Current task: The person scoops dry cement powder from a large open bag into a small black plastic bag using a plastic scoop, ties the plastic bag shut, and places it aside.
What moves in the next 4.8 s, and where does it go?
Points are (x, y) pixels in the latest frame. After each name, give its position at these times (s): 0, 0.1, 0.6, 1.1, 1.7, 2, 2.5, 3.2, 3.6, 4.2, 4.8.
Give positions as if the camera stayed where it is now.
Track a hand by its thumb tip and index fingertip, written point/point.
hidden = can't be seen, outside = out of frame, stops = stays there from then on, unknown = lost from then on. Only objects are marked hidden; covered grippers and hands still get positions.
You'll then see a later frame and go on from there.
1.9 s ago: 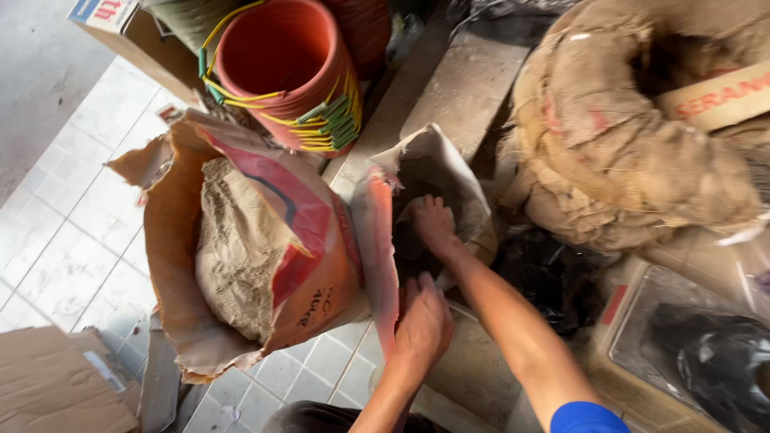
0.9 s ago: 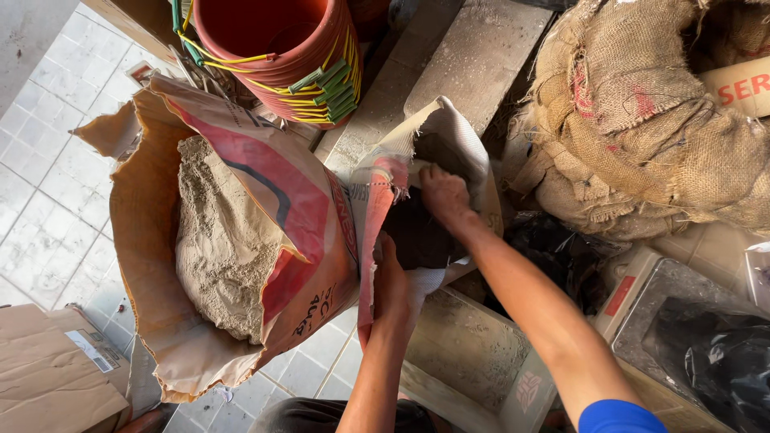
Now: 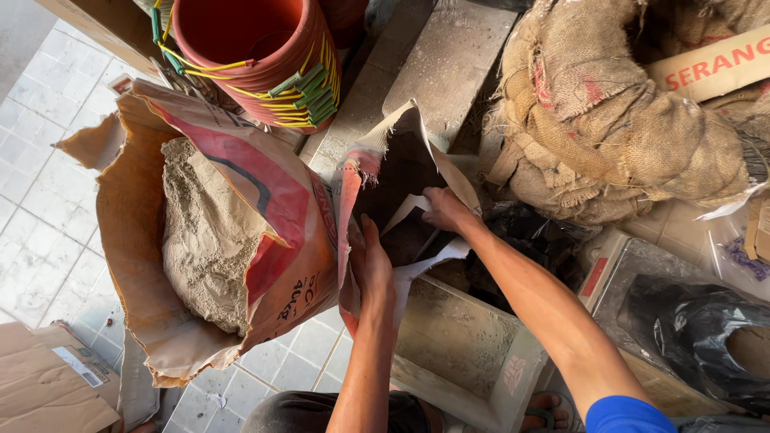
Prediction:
white plastic scoop: (410, 226) (410, 225) (400, 171) hidden hidden hidden (406, 229) (430, 214) (592, 286) outside outside
black plastic bag of cement: (704, 340) (704, 340) (704, 340) (704, 340) (704, 340) (704, 340) (704, 340) (704, 340) (704, 340) (680, 320) (657, 309)
small open tan cement sack: (403, 216) (403, 217) (396, 208) (392, 199) (394, 202) (398, 213) (401, 214) (420, 219) (439, 211) (455, 238) (455, 238)
left hand: (363, 213)/(348, 221) (359, 216)/(343, 224) (351, 218)/(339, 224) (357, 225)/(347, 225) (356, 229)/(351, 230) (363, 214)/(361, 218) (363, 218)/(360, 214) (359, 199)/(348, 183) (455, 204)/(452, 192) outside/(760, 339) (742, 311)/(743, 313)
right hand: (421, 221)/(418, 205) (420, 217)/(419, 202) (409, 178)/(406, 173) (402, 187)/(400, 182) (397, 202)/(392, 201) (405, 221)/(397, 214) (402, 218)/(398, 211) (468, 227)/(462, 209) (610, 317)/(603, 290) outside outside

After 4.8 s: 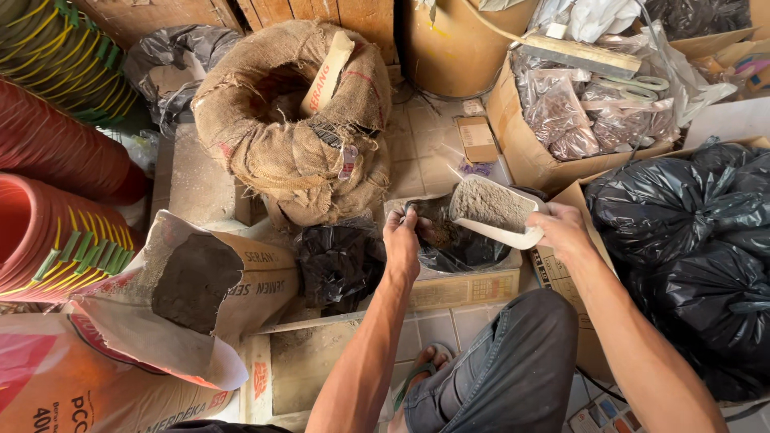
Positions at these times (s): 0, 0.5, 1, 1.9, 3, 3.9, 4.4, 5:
white plastic scoop: (497, 210) (460, 217) (516, 180) (503, 208) (495, 210) (486, 219) (458, 225) (488, 218)
left hand: (416, 216)/(419, 216) (424, 209)/(427, 208) (424, 209)/(428, 209) (444, 214)/(442, 218) (430, 212)/(428, 215) (447, 219)/(448, 221) (442, 221)/(437, 214) (438, 217)/(428, 205)
right hand: (524, 225)/(530, 215) (475, 215)/(487, 210) (504, 202)/(515, 188) (523, 206)/(543, 205) (524, 210)/(535, 212) (498, 221)/(514, 217) (470, 224)/(485, 222) (515, 218)/(526, 216)

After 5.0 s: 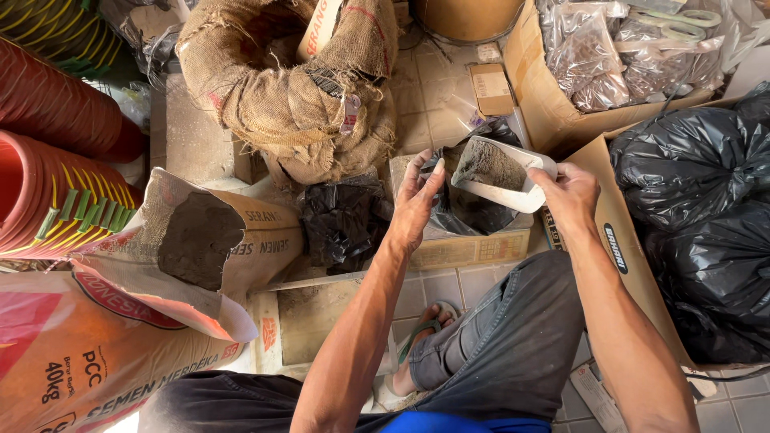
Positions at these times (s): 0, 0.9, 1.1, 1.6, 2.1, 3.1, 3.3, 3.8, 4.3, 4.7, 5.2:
white plastic scoop: (499, 173) (487, 172) (492, 178) (491, 171) (489, 169) (492, 166) (496, 173) (525, 172) (386, 204) (206, 220) (233, 240)
black plastic bag of cement: (472, 202) (473, 200) (473, 203) (474, 202) (473, 201) (473, 201) (474, 199) (467, 190) (479, 178) stops
left hand: (445, 171)/(435, 159) (448, 174)/(436, 162) (443, 173)/(433, 164) (446, 173)/(435, 163) (448, 174)/(436, 164) (450, 176)/(438, 165) (446, 176)/(436, 166) (437, 181)/(428, 172) (358, 252)/(361, 252) (327, 271)/(326, 271) (359, 267)/(360, 264)
right hand: (529, 173)/(542, 171) (504, 172)/(524, 171) (511, 178)/(530, 176) (512, 171)/(528, 168) (507, 171)/(529, 168) (505, 168)/(526, 162) (521, 173)/(537, 170) (564, 179)/(575, 179) (413, 209)/(423, 199) (178, 254)/(194, 236) (397, 196)/(394, 197)

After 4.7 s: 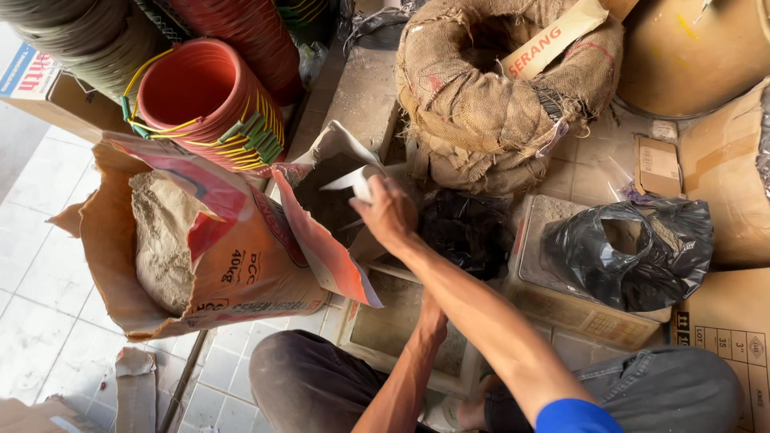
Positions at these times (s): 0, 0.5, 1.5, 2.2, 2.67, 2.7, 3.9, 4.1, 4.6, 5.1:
white plastic scoop: (353, 184) (364, 211) stops
black plastic bag of cement: (628, 253) (628, 253) (640, 259) (622, 265) (606, 262) (606, 258) (603, 259) (598, 257) (587, 256) (581, 259)
left hand: (456, 276)/(448, 276) (485, 286)/(479, 283) (673, 302)/(642, 305) (764, 216)/(731, 241) (740, 208)/(697, 243) (728, 208)/(686, 245) (648, 241)/(643, 242) (659, 229)/(635, 232) (617, 208)/(588, 218) (601, 210)/(575, 221)
right hand: (349, 206)/(367, 195) (584, 237)/(581, 237) (728, 252)/(733, 255) (660, 285)/(661, 283) (647, 247)/(643, 250) (652, 246)/(647, 248) (643, 253)/(653, 242) (641, 259)/(651, 264) (624, 298)/(630, 308) (619, 314)/(623, 327)

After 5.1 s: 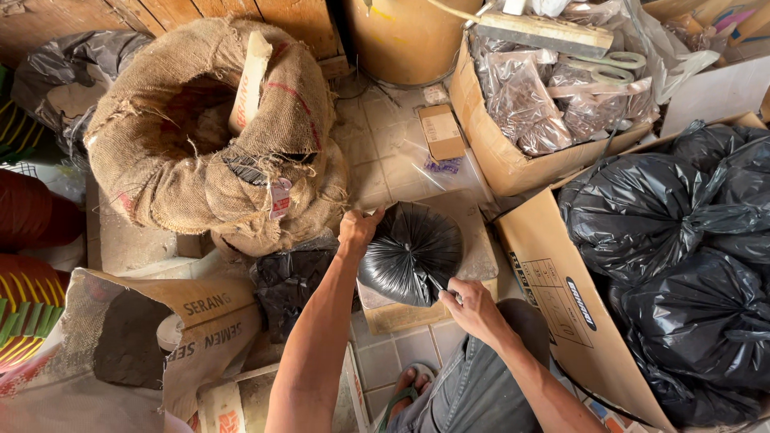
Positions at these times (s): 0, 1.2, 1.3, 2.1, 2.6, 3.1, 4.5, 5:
left hand: (387, 211)/(378, 229) (410, 252)/(414, 220) (408, 253)/(413, 219) (408, 247)/(396, 256) (383, 244)/(378, 252) (394, 240)/(386, 248) (296, 313)/(291, 322) (292, 345)/(288, 363)
right hand: (443, 300)/(454, 309) (414, 236)/(418, 225) (412, 240)/(419, 230) (424, 242)/(420, 228) (438, 241)/(433, 235) (413, 260)/(415, 253) (404, 264)/(421, 262) (409, 248)/(431, 243)

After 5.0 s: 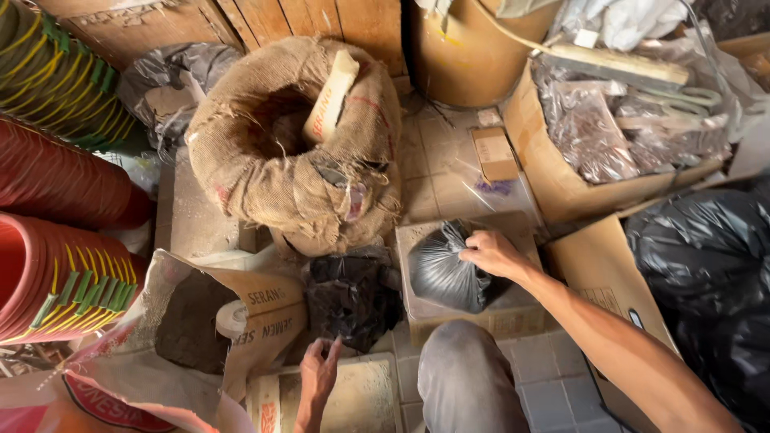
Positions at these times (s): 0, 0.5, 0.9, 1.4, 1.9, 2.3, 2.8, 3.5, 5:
black plastic bag of cement: (450, 267) (447, 180) (429, 162) (429, 176) stops
empty black plastic bag: hidden hidden hidden hidden (340, 288) (296, 300) (306, 328) (318, 368) outside
left hand: (341, 346)/(335, 363) (323, 356)/(323, 374) (310, 385)/(308, 398) (328, 363)/(327, 377) (343, 291)/(344, 297) (321, 310)/(304, 328) (228, 356)/(246, 370) (291, 409)/(277, 394) outside
right hand: (463, 262)/(487, 259) (454, 168)/(455, 173) (430, 134)/(434, 136) (421, 176)/(424, 170) (354, 292)/(351, 284) (317, 325)/(302, 297) (369, 288)/(374, 289) (356, 322)/(348, 301) (341, 312)/(345, 317)

